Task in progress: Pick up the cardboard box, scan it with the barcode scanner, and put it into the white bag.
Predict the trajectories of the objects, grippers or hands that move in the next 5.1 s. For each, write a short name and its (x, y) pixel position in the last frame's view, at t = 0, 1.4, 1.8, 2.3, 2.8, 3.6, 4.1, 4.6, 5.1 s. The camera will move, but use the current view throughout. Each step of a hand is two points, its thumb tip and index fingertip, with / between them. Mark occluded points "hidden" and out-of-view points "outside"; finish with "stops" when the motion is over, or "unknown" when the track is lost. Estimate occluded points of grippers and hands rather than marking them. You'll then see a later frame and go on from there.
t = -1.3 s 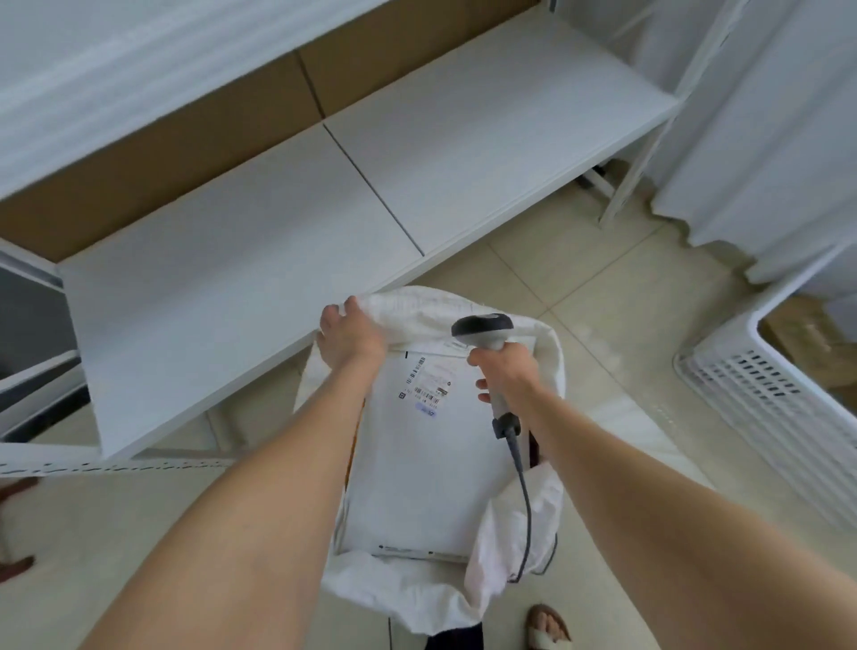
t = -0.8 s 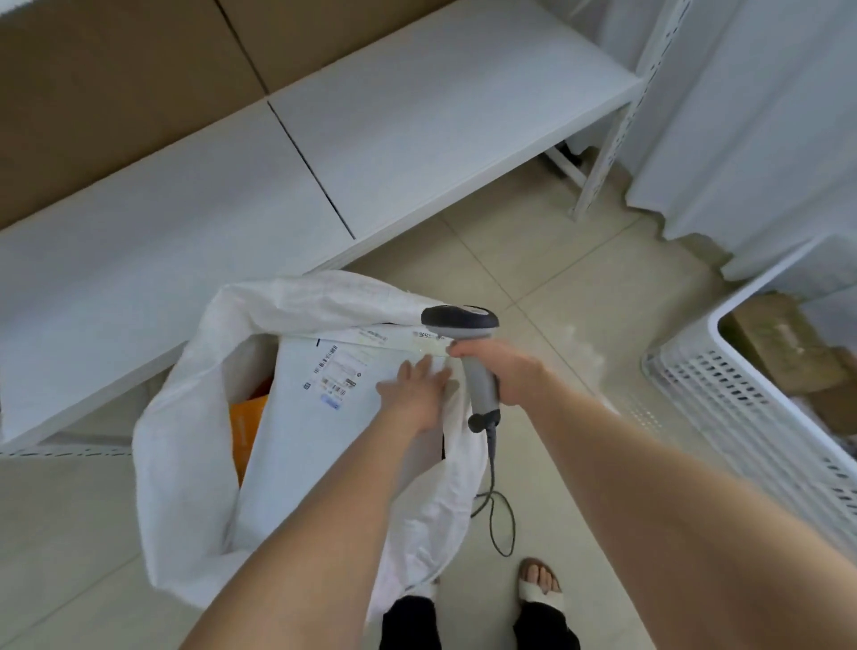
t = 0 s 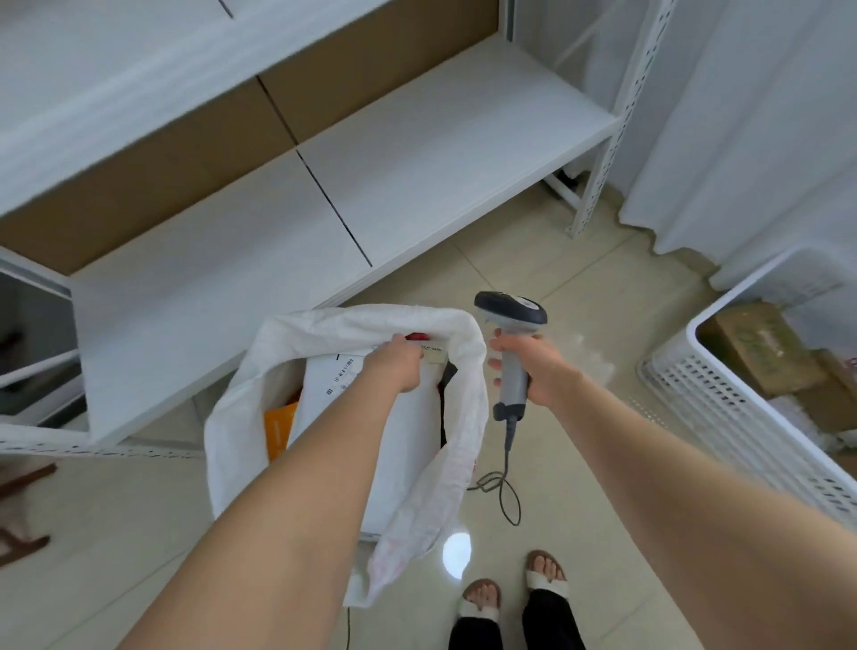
gray barcode scanner: (513, 346) outside outside outside outside outside outside outside outside
left hand: (404, 372)/(418, 353) outside outside outside outside outside outside outside outside
right hand: (487, 349)/(493, 341) outside outside outside outside outside outside outside outside

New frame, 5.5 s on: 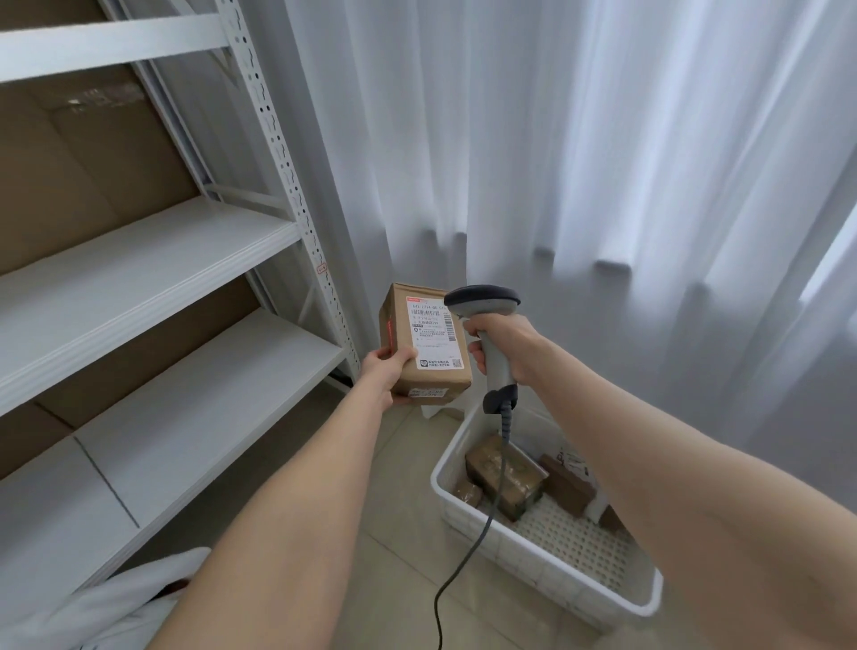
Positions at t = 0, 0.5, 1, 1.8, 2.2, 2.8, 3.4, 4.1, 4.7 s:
gray barcode scanner: (491, 336) (319, 457) outside outside outside (213, 567) (506, 465) (613, 456) (607, 501)
chunky cardboard box with red-marked label: (424, 343) (219, 502) outside outside outside outside hidden hidden hidden
left hand: (416, 352)/(397, 351) (226, 471)/(231, 489) outside outside outside (150, 541)/(164, 517) (445, 437)/(442, 425) (561, 436)/(556, 430) (582, 497)/(579, 478)
right hand: (467, 334)/(468, 334) (278, 456)/(299, 448) outside outside outside (189, 561)/(195, 566) (486, 452)/(489, 457) (597, 444)/(597, 451) (596, 492)/(596, 495)

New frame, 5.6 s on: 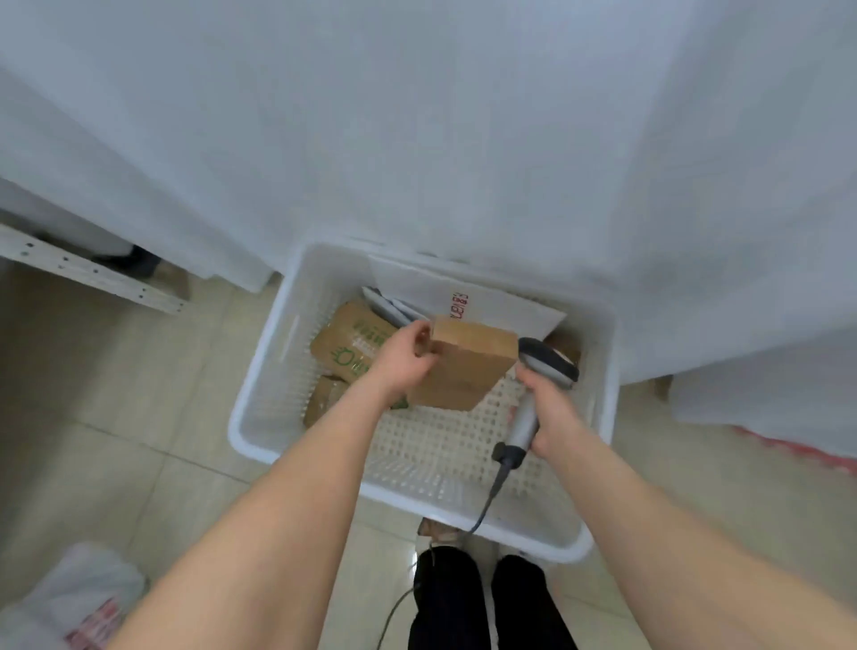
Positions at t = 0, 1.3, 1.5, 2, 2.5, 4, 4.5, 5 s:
gray barcode scanner: (534, 393) hidden hidden hidden hidden hidden outside outside
flat cardboard box: (459, 365) hidden hidden hidden hidden hidden outside outside

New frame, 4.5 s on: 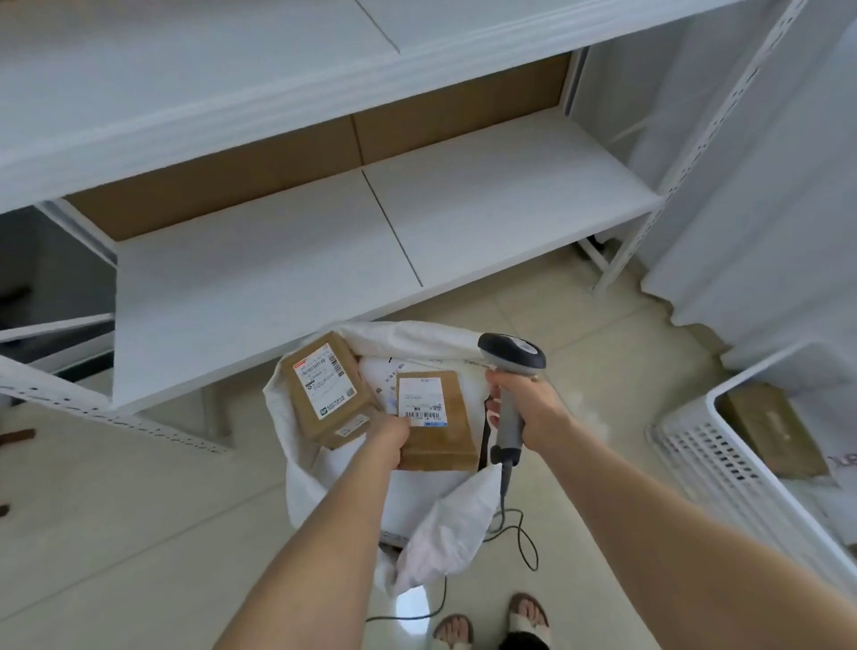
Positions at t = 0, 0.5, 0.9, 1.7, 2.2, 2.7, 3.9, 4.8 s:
gray barcode scanner: (510, 386) (557, 376) outside outside outside outside outside outside
flat cardboard box: (434, 421) (422, 396) (464, 384) hidden hidden hidden hidden hidden
small cardboard box with blue-marked label: outside outside outside outside outside outside (844, 526) outside
left hand: (405, 417)/(400, 420) (422, 375)/(420, 368) (695, 341)/(688, 328) outside outside outside outside/(855, 504) outside
right hand: (485, 379)/(488, 380) (528, 365)/(532, 367) (834, 370)/(837, 384) outside outside outside outside outside

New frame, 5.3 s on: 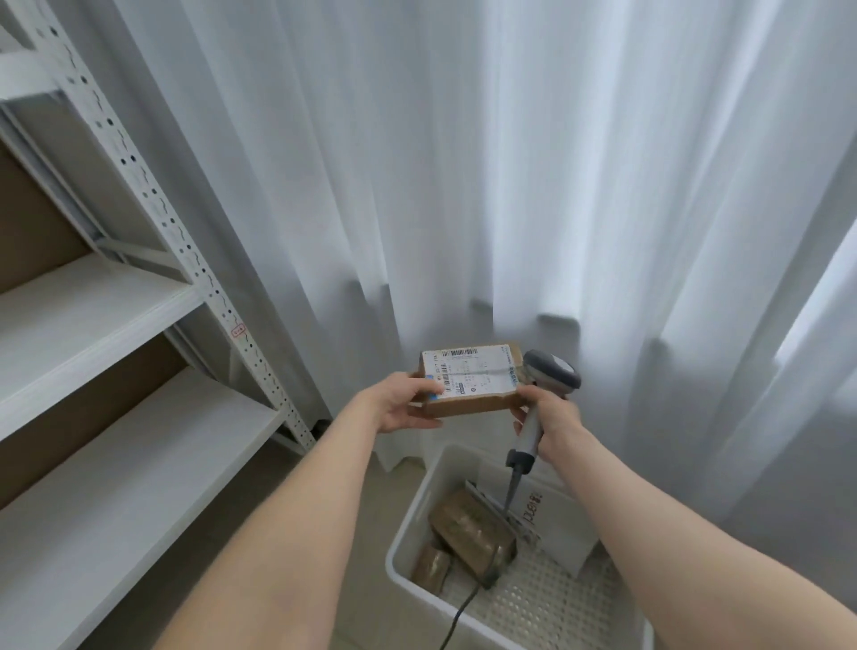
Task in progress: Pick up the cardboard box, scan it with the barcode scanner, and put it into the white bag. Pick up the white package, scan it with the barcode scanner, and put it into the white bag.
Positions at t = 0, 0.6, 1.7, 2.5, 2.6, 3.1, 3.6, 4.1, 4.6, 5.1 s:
gray barcode scanner: (540, 402) (507, 369) (491, 356) (466, 362) (463, 364) (439, 404) (383, 571) outside outside outside
small cardboard box with blue-marked label: (470, 379) (452, 341) (430, 357) (406, 368) (403, 369) (380, 408) (309, 554) outside outside outside
left hand: (442, 395)/(443, 386) (455, 358)/(453, 354) (424, 374)/(416, 371) (403, 384)/(395, 382) (401, 384)/(393, 384) (379, 420)/(367, 420) (310, 566)/(297, 557) outside outside outside
right hand: (514, 393)/(526, 387) (479, 369)/(488, 361) (467, 353)/(470, 353) (441, 362)/(443, 361) (436, 364)/(439, 363) (410, 400)/(413, 398) (340, 568)/(350, 560) outside outside outside

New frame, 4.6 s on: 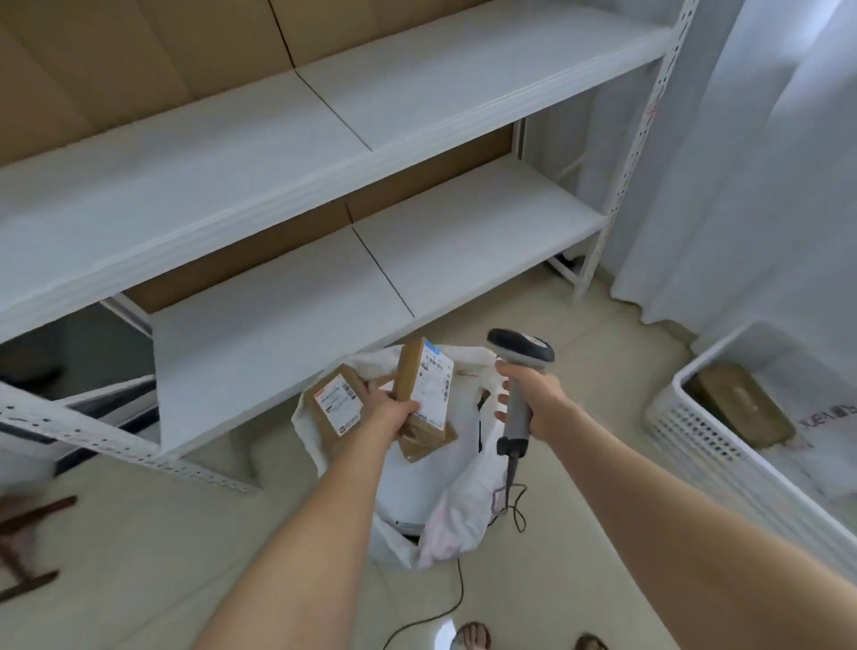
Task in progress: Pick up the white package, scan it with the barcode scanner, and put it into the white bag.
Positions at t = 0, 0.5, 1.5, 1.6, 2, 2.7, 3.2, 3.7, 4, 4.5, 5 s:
gray barcode scanner: (518, 382) (518, 401) (841, 359) outside outside outside outside outside outside outside outside
small cardboard box with blue-marked label: (423, 385) (474, 397) (519, 372) (519, 372) hidden hidden hidden hidden hidden hidden hidden
small white mailer with barcode labels: hidden hidden hidden hidden hidden (832, 406) (781, 410) outside outside outside outside
left hand: (419, 405)/(398, 392) (462, 406)/(457, 401) (740, 301)/(726, 290) (786, 308)/(770, 297) outside/(852, 322) (832, 419)/(828, 423) (806, 443)/(804, 440) outside outside outside outside
right hand: (493, 370)/(500, 376) (498, 387)/(501, 393) (829, 330)/(817, 342) outside/(854, 347) outside outside outside/(849, 472) outside outside outside outside

